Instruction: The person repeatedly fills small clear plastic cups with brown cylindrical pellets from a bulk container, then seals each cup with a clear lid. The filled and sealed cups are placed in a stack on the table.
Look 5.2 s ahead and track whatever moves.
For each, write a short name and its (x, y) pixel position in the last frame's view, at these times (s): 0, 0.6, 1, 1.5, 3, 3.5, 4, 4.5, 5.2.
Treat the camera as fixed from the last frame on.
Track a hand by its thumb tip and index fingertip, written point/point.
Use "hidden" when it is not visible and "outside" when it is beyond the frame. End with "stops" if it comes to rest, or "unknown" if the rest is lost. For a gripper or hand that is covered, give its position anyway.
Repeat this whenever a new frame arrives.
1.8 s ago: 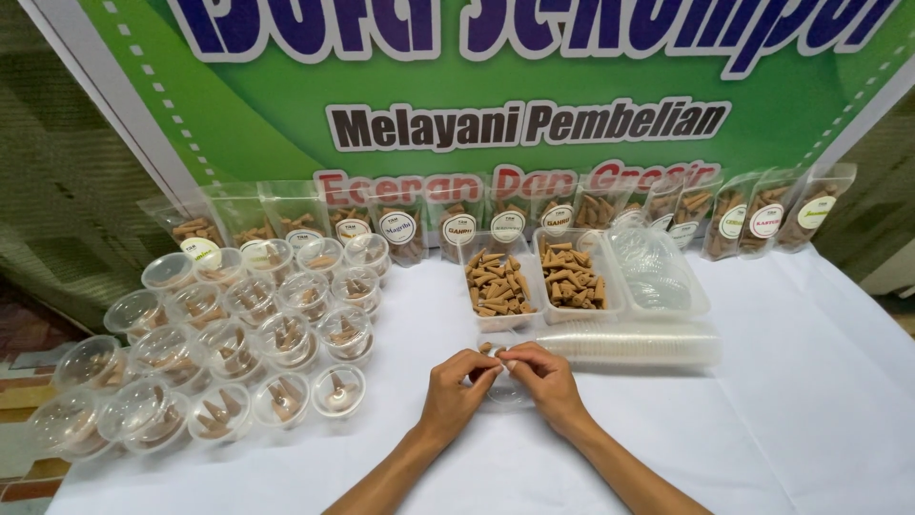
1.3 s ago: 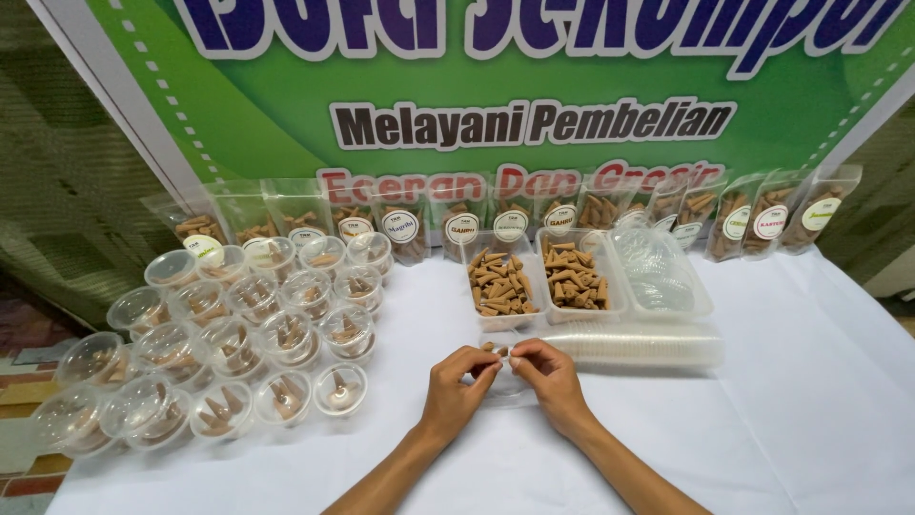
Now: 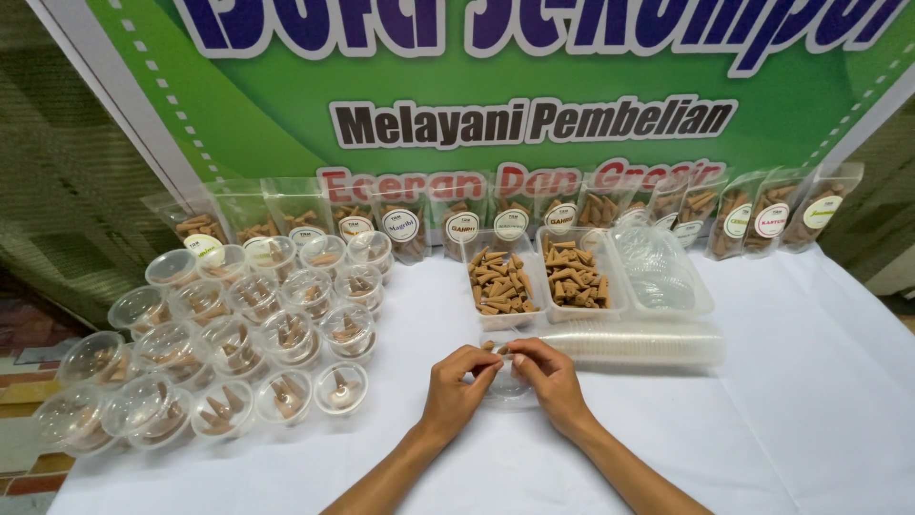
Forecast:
clear round plastic lid: (508, 376) (511, 372) (508, 373) (508, 376) (514, 353) (500, 343) stops
left hand: (500, 366)/(503, 362) (502, 367)/(500, 353) (499, 365)/(503, 357) (502, 368)/(504, 359) (491, 369)/(491, 357) (507, 373)/(493, 364) (506, 370)/(488, 345) (506, 370)/(488, 337) (505, 368)/(486, 333)
right hand: (517, 358)/(506, 348) (517, 354)/(518, 352) (518, 358)/(508, 344) (512, 363)/(506, 355) (541, 348)/(534, 339) (512, 360)/(502, 332) (501, 368)/(491, 335) (499, 370)/(487, 341) (507, 365)/(498, 336)

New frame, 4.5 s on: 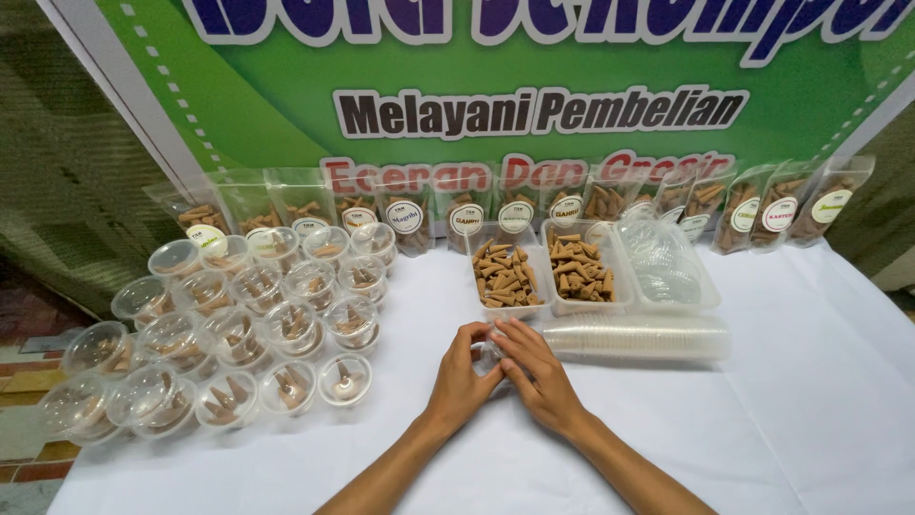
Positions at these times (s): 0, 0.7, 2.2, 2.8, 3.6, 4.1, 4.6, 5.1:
clear plastic cup with brown cones: (493, 348) (499, 344) (502, 348) (503, 348) (502, 353) (502, 352) (503, 353) (507, 360)
clear round plastic lid: (496, 339) (500, 336) (502, 338) (503, 340) (502, 345) (503, 344) (505, 344) (509, 353)
left hand: (510, 362)/(492, 329) (509, 360)/(490, 325) (498, 351)/(489, 321) (496, 352)/(489, 318) (488, 346)/(495, 324) (484, 339)/(490, 323) (494, 346)/(492, 325) (494, 345)/(502, 329)
right hand: (503, 362)/(491, 333) (511, 357)/(502, 328) (517, 351)/(519, 322) (524, 344)/(523, 329) (519, 348)/(513, 333) (507, 362)/(511, 331) (502, 366)/(518, 335) (497, 379)/(507, 333)

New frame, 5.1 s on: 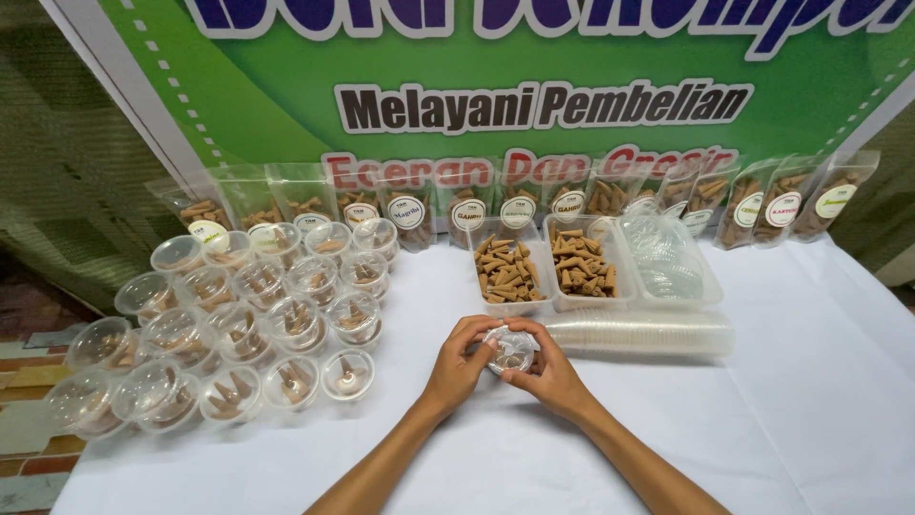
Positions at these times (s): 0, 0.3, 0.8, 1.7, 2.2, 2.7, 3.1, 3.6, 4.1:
clear plastic cup with brown cones: (509, 355) (504, 353) (407, 388) (233, 388) (229, 389) stops
clear round plastic lid: (510, 348) (505, 348) (404, 381) (229, 381) (223, 382) stops
left hand: (495, 340)/(503, 324) (483, 331)/(489, 320) (389, 415)/(376, 380) (220, 410)/(215, 406) (221, 415)/(213, 409) (484, 396)/(485, 391) (568, 349)/(572, 324) (565, 349)/(564, 313) (562, 349)/(560, 317)
right hand: (499, 373)/(509, 328) (501, 377)/(509, 326) (404, 411)/(407, 363) (246, 406)/(231, 367) (250, 417)/(229, 372) (494, 388)/(485, 355) (578, 365)/(586, 331) (570, 371)/(584, 323) (568, 371)/(584, 325)

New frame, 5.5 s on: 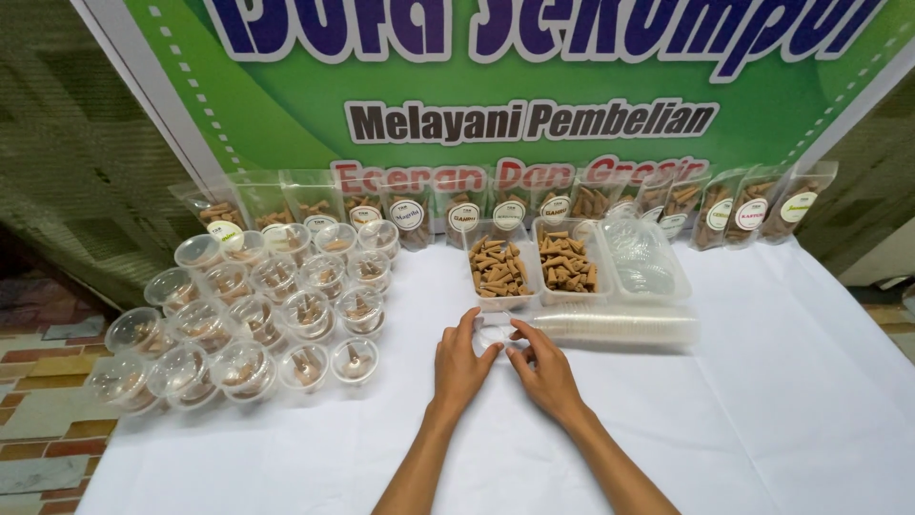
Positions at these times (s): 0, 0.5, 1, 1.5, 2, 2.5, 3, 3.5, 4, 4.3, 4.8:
brown incense cone: hidden hidden hidden hidden (488, 277) (481, 308) (482, 327) (482, 330) (482, 330) (486, 332) hidden
right hand: (510, 350)/(512, 322) (515, 325)/(512, 311) (482, 275)/(488, 285) (480, 276)/(493, 293) (490, 281)/(494, 278) (491, 323)/(482, 312) (489, 333)/(485, 326) (490, 335)/(486, 329) (490, 334)/(486, 328) (489, 309)/(483, 305) (477, 285)/(482, 291)

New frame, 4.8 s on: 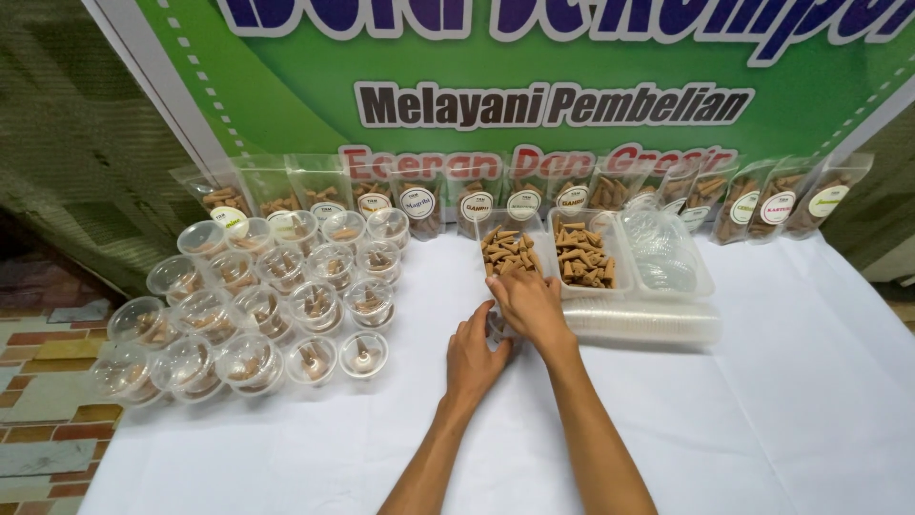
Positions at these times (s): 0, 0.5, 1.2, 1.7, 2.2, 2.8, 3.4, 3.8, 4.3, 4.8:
brown incense cone: hidden hidden hidden (505, 273) (498, 299) (503, 317) (504, 318) stops
right hand: (490, 280)/(495, 286) (487, 280)/(504, 299) (488, 280)/(500, 303) (491, 277)/(506, 282) (510, 318)/(500, 301) (509, 328)/(504, 326) (510, 327)/(504, 324) (520, 289)/(513, 287) (497, 286)/(508, 297) (490, 282)/(509, 292)

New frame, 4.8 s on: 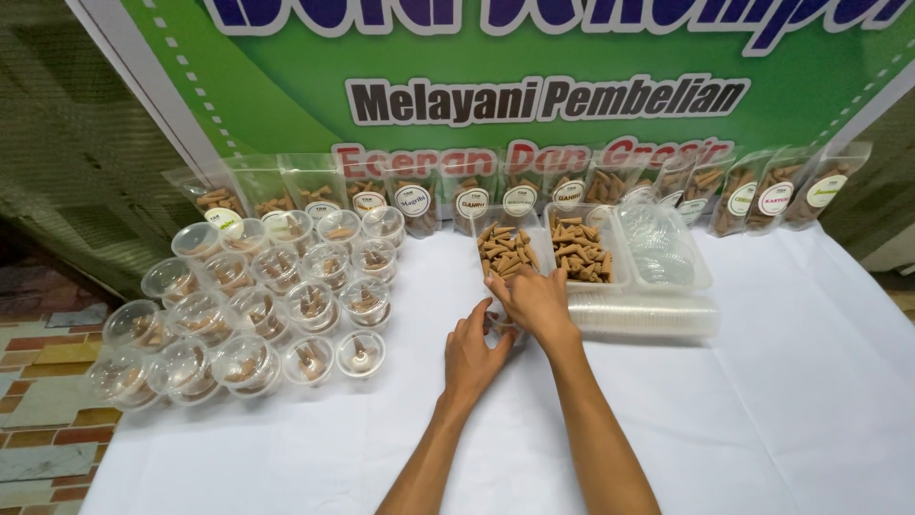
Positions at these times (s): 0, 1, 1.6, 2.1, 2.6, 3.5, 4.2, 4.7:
brown incense cone: hidden (513, 273) (518, 302) (515, 319) (516, 320) hidden hidden hidden
right hand: (486, 279)/(505, 289) (524, 285)/(515, 277) (526, 311)/(525, 305) (519, 318)/(519, 318) (520, 318)/(517, 318) (482, 274)/(489, 289) (480, 274)/(495, 305) (477, 276)/(494, 295)

